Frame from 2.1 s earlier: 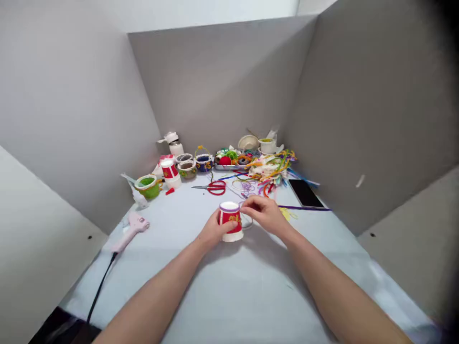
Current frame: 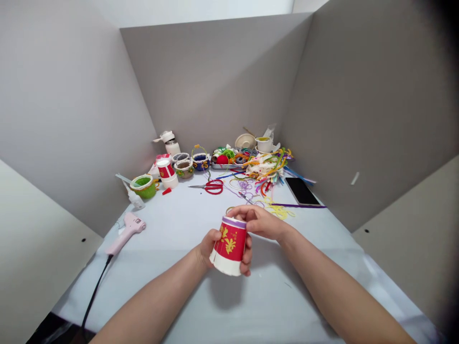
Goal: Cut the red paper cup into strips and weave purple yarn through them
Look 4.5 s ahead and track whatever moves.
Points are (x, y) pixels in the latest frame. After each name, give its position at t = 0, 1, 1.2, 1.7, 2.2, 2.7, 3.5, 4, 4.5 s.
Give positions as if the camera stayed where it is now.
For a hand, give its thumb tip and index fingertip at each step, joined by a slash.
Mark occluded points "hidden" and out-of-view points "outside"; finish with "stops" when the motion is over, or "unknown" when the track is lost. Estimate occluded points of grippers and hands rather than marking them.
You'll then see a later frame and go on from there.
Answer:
red paper cup cut into strips: (230, 246) (229, 219) (230, 223) (230, 226) (230, 224) (230, 224) (233, 245) (231, 225) (230, 226)
purple yarn: (235, 224) (232, 214) (232, 213) (232, 211) (231, 209) (231, 208) (236, 223) (232, 218) (229, 212)
left hand: (221, 234)/(246, 246) (241, 228)/(236, 213) (241, 228)/(238, 214) (238, 225)/(238, 218) (236, 221)/(238, 219) (234, 220)/(237, 217) (223, 234)/(252, 243) (244, 234)/(240, 215) (241, 227)/(238, 222)
right hand: (245, 230)/(227, 219) (235, 218)/(232, 208) (236, 216)/(233, 210) (238, 212)/(234, 211) (239, 208)/(246, 211) (239, 208)/(242, 212) (248, 229)/(228, 222) (235, 220)/(230, 209) (239, 214)/(225, 208)

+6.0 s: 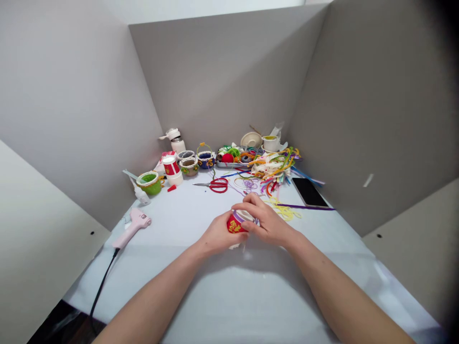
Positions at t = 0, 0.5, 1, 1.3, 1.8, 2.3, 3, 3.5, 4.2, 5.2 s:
red paper cup cut into strips: (238, 226) (234, 224) (233, 223) (232, 221) (233, 221) (234, 223) (233, 233) (234, 241) (233, 221) (232, 222)
purple yarn: (240, 219) (237, 216) (230, 208) (231, 205) (234, 207) (235, 208) (236, 213) (236, 220) (234, 211) (233, 209)
left hand: (246, 236)/(241, 225) (244, 231)/(242, 220) (242, 223)/(240, 220) (242, 217)/(240, 217) (242, 220)/(239, 217) (241, 221)/(242, 219) (227, 227)/(246, 229) (225, 232)/(250, 241) (247, 224)/(237, 210) (243, 221)/(240, 216)
right hand: (241, 223)/(232, 209) (238, 229)/(229, 210) (240, 225)/(229, 206) (243, 221)/(235, 202) (244, 205)/(245, 209) (244, 207)/(246, 210) (242, 215)/(242, 212) (246, 225)/(229, 221) (236, 216)/(235, 206) (241, 209)/(243, 213)

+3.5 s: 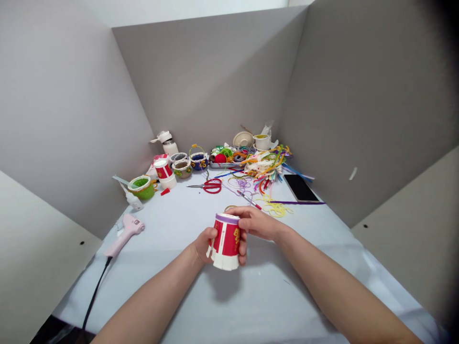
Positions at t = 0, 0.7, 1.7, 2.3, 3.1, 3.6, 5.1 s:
red paper cup cut into strips: (226, 241) (226, 221) (225, 222) (226, 234) (229, 220) (228, 225) (226, 231)
purple yarn: (228, 220) (226, 211) (225, 209) (227, 214) stops
left hand: (217, 233)/(243, 240) (239, 223)/(230, 210) (235, 220)/(233, 216) (227, 232)/(238, 228) (241, 226)/(232, 209) (238, 223)/(235, 218) (222, 226)/(238, 224)
right hand: (237, 224)/(221, 221) (228, 215)/(228, 206) (233, 208)/(235, 212) (233, 219)/(227, 213) (232, 213)/(231, 207) (234, 211)/(233, 212) (234, 213)/(235, 212)

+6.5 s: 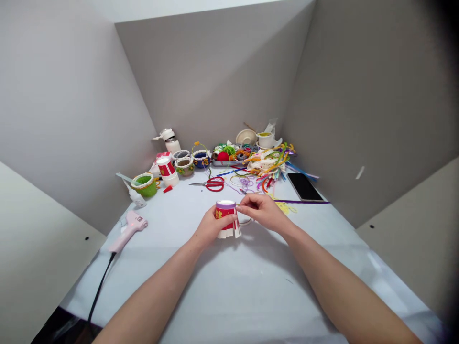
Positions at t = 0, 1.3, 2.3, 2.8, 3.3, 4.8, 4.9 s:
red paper cup cut into strips: (227, 219) (231, 236) (230, 221) (230, 221) (229, 229) (237, 241) (238, 240)
purple yarn: (227, 206) (232, 216) (230, 209) (229, 207) (229, 210) (233, 221) (234, 219)
left hand: (239, 216)/(232, 209) (229, 231)/(245, 231) (241, 218)/(237, 213) (236, 216)/(237, 214) (227, 220)/(241, 223) (231, 224)/(235, 215) (231, 222)/(235, 214)
right hand: (235, 208)/(241, 212) (243, 222)/(228, 214) (237, 212)/(241, 207) (237, 208)/(240, 211) (236, 215)/(233, 209) (238, 220)/(240, 214) (238, 219)/(242, 215)

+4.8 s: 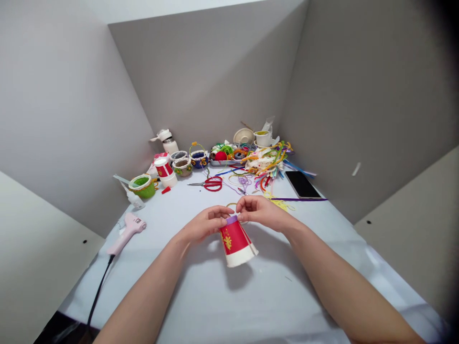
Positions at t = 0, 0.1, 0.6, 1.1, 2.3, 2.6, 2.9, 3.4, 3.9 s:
red paper cup cut into strips: (236, 240) (236, 239) (240, 238) (237, 211) (241, 225) (220, 211) (181, 173) (188, 177) (228, 204)
purple yarn: (232, 220) (232, 218) (231, 218) (220, 216) (222, 218) (200, 208) (181, 189) (184, 189) (214, 204)
thin gold ring: (237, 212) (237, 212) (237, 212) (237, 212) (237, 212) (237, 212) (237, 212) (259, 203) hidden
left hand: (230, 223)/(233, 214) (229, 221)/(233, 213) (228, 223)/(233, 211) (220, 212)/(230, 204) (225, 231)/(230, 209) (202, 216)/(208, 195) (174, 184)/(174, 176) (181, 188)/(179, 181) (218, 213)/(219, 195)

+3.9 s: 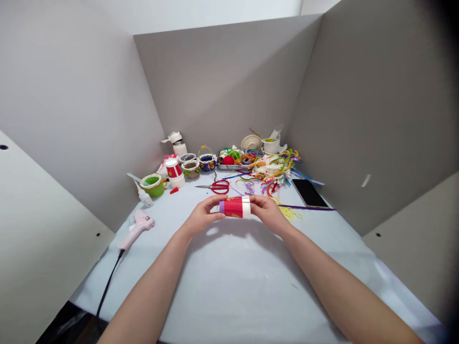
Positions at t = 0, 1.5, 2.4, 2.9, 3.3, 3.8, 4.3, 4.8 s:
red paper cup cut into strips: (235, 207) (242, 209) (239, 206) (242, 205) (244, 208) (249, 217) (243, 211) (237, 200)
purple yarn: (222, 206) (235, 212) (240, 214) (231, 206) (230, 208) (236, 214) (231, 212) (224, 204)
left hand: (226, 216)/(227, 198) (238, 219)/(239, 202) (238, 220)/(242, 202) (236, 214)/(233, 196) (235, 214)/(235, 199) (240, 218)/(242, 206) (235, 213)/(237, 203) (228, 205)/(230, 199)
right hand: (245, 204)/(241, 204) (236, 219)/(228, 212) (227, 229)/(238, 193) (264, 192)/(246, 193) (260, 197)/(254, 202) (245, 221)/(240, 215) (239, 218)/(234, 212) (229, 226)/(223, 208)

